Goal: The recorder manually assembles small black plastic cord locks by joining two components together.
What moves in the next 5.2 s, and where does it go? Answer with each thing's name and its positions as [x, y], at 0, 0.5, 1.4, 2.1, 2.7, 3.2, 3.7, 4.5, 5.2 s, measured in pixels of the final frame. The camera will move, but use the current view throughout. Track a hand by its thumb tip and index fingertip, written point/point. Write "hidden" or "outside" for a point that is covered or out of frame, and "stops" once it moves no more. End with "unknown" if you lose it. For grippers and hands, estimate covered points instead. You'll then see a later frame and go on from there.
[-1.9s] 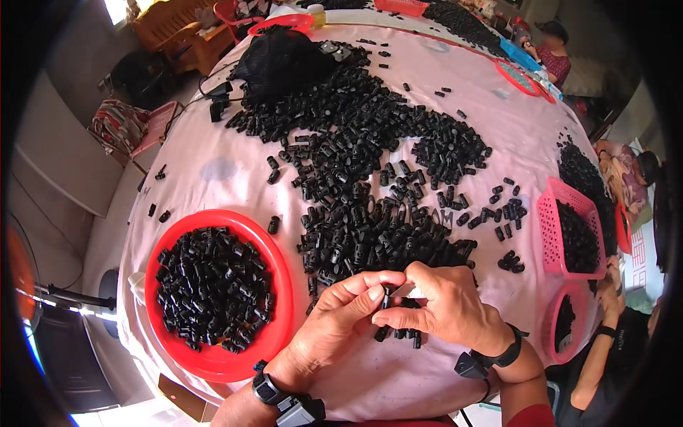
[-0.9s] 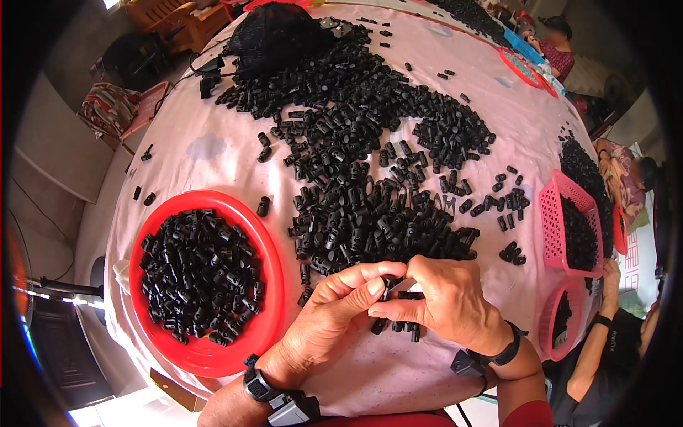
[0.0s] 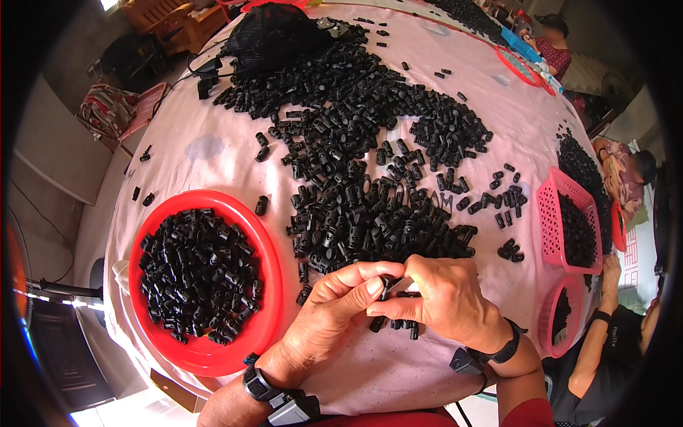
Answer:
small metal blade tool: [401, 285] [420, 294] [425, 297] [405, 282] [404, 284] [404, 285] [409, 288] [404, 292] [429, 288]
right hand: [371, 310]/[416, 287] [379, 304]/[409, 287] [387, 312]/[389, 271] [375, 312]/[414, 284] [375, 312]/[416, 287] [374, 312]/[419, 291] [375, 318]/[422, 294] [371, 316]/[417, 294] [395, 299]/[397, 278]

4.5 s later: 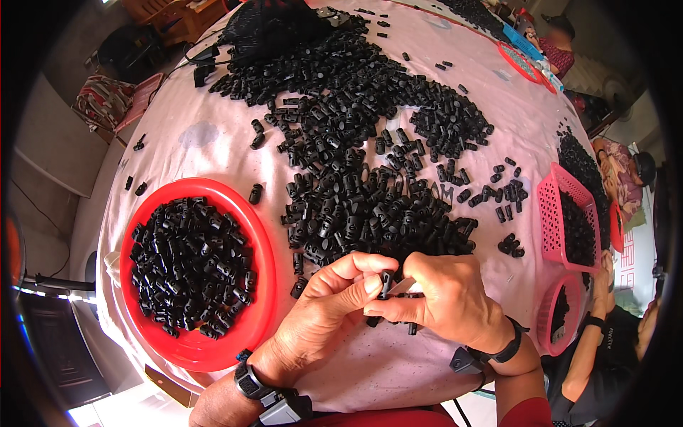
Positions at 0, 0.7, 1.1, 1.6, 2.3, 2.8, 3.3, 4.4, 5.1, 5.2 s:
small metal blade tool: [403, 285] [430, 281] [428, 280] [406, 284] [408, 283] [403, 285] [401, 296] [426, 290] [405, 288] [401, 286]
black plastic cord lock: [385, 285] [389, 284] [384, 291] [387, 291] [389, 289] [386, 288] [253, 258] hidden hidden hidden
black plastic cord lock: hidden hidden hidden hidden hidden hidden [375, 321] [382, 294] [377, 285] [377, 285]
left hand: [374, 279]/[392, 261] [374, 282]/[388, 267] [372, 283]/[385, 273] [374, 281]/[395, 269] [378, 280]/[392, 268] [375, 281]/[392, 270] [231, 254]/[247, 235] [371, 279]/[389, 288] [359, 277]/[384, 273] [360, 275]/[383, 272]
right hand: [369, 310]/[417, 288] [395, 292]/[396, 270] [393, 301]/[417, 287] [373, 322]/[415, 286] [373, 314]/[422, 287] [372, 316]/[417, 288] [376, 311]/[409, 295] [392, 308]/[391, 281] [374, 319]/[404, 287] [370, 320]/[402, 286]

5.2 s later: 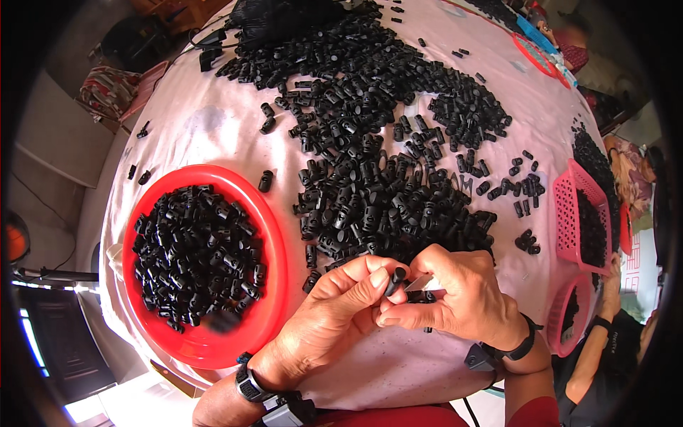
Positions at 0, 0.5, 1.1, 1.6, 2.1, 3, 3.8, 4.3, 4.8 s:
small metal blade tool: [419, 283] [422, 282] [452, 281] [449, 283] [419, 283] [419, 280] [418, 281] [413, 291] [429, 298]
left hand: [378, 271]/[402, 268] [386, 278]/[403, 269] [378, 280]/[393, 269] [390, 291]/[409, 268] stops
right hand: [386, 318]/[421, 282] [388, 310]/[420, 276] [415, 294]/[407, 267] [412, 293]/[403, 261] [386, 321]/[416, 279] [386, 316]/[426, 282] [384, 315]/[433, 285] [383, 318]/[425, 290] [403, 302]/[402, 261]

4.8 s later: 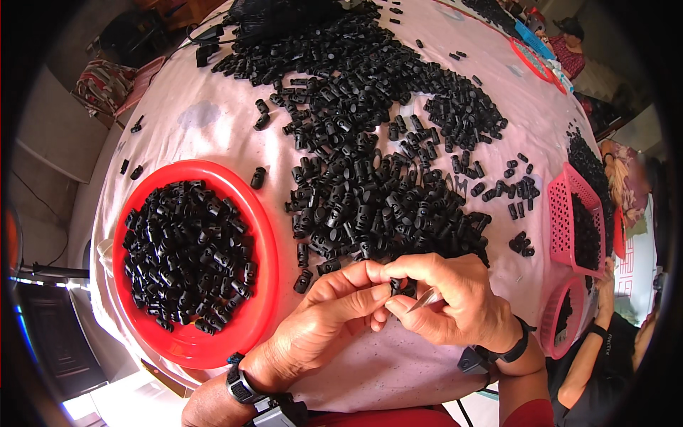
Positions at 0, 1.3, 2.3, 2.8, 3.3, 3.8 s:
small metal blade tool: [424, 299] [421, 301] [430, 298] [435, 298] [421, 288] [415, 285]
left hand: [383, 286]/[401, 278] [378, 282]/[394, 268] [375, 277]/[391, 266] [374, 279]/[390, 265] [380, 280]/[400, 269] [384, 285]/[402, 274]
right hand: [397, 302]/[396, 260] [391, 313]/[406, 289] [391, 302]/[411, 288] [391, 310]/[411, 290] [382, 320]/[413, 286] [379, 326]/[420, 288]

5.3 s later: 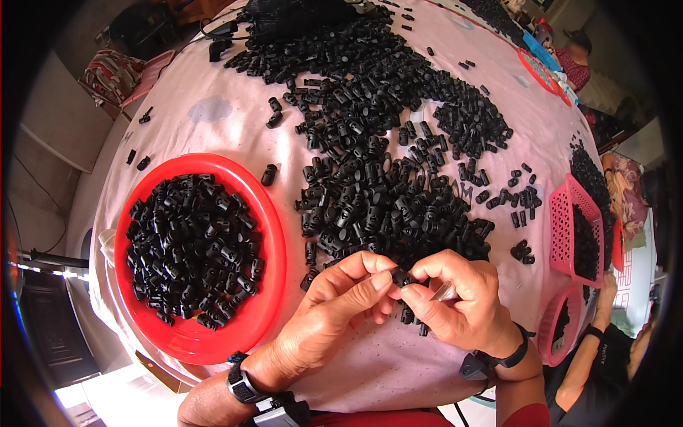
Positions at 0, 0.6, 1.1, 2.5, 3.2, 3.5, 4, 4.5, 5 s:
small metal blade tool: [442, 291] [446, 281] [442, 282] [433, 299] [434, 307] [433, 311] [424, 294] [444, 283] [410, 292]
black plastic cord lock: [401, 279] [402, 280] [401, 280] [396, 288] [397, 288] [399, 286] [397, 292] [409, 296] [211, 237]
left hand: [381, 275]/[395, 270] [387, 276]/[403, 267] [393, 282]/[405, 276] [381, 274]/[400, 280] [385, 274]/[409, 264] [386, 277]/[408, 265] [386, 281]/[410, 270] [400, 295]/[420, 285] [204, 241]/[208, 233]
right hand: [404, 295]/[417, 284] [411, 292]/[415, 285] [408, 291]/[416, 287] [395, 306]/[414, 302] [390, 308]/[414, 298] [389, 304]/[418, 300] [383, 317]/[417, 293] [405, 304]/[438, 284] [407, 306]/[429, 288]

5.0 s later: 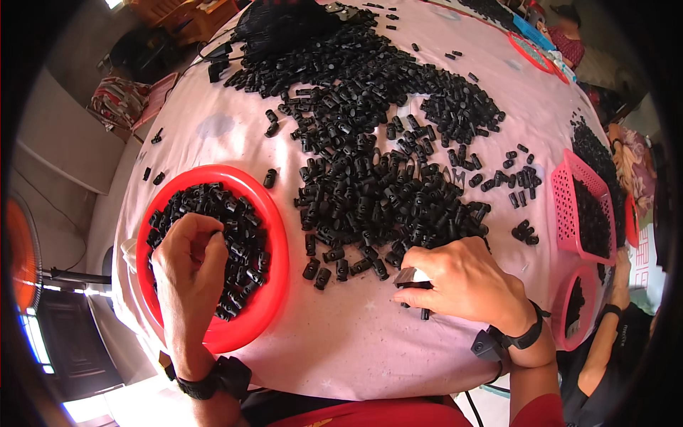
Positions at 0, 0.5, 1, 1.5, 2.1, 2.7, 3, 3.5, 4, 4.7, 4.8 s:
small metal blade tool: [407, 276] [441, 250] [441, 236] [422, 256] [438, 264] [448, 257] [448, 256] [448, 259] [420, 268] stops
black plastic cord lock: hidden [395, 255] [399, 253] [400, 263] [406, 262] [406, 267] [401, 273] [404, 277] [398, 272] stops
left hand: [215, 238]/[218, 231] [371, 280]/[370, 251] [398, 267]/[402, 241] [391, 264]/[408, 246] [398, 272]/[406, 253] [393, 268]/[406, 258] [386, 262]/[403, 258] [392, 275]/[410, 259] [387, 265]/[404, 253] stops
right hand: [404, 290]/[425, 272] [405, 265]/[410, 256] [411, 245]/[411, 247] [392, 290]/[420, 261] [406, 274]/[406, 249] [410, 263]/[403, 252] [412, 264]/[402, 251] [411, 269]/[404, 253] [386, 305]/[418, 270] stops

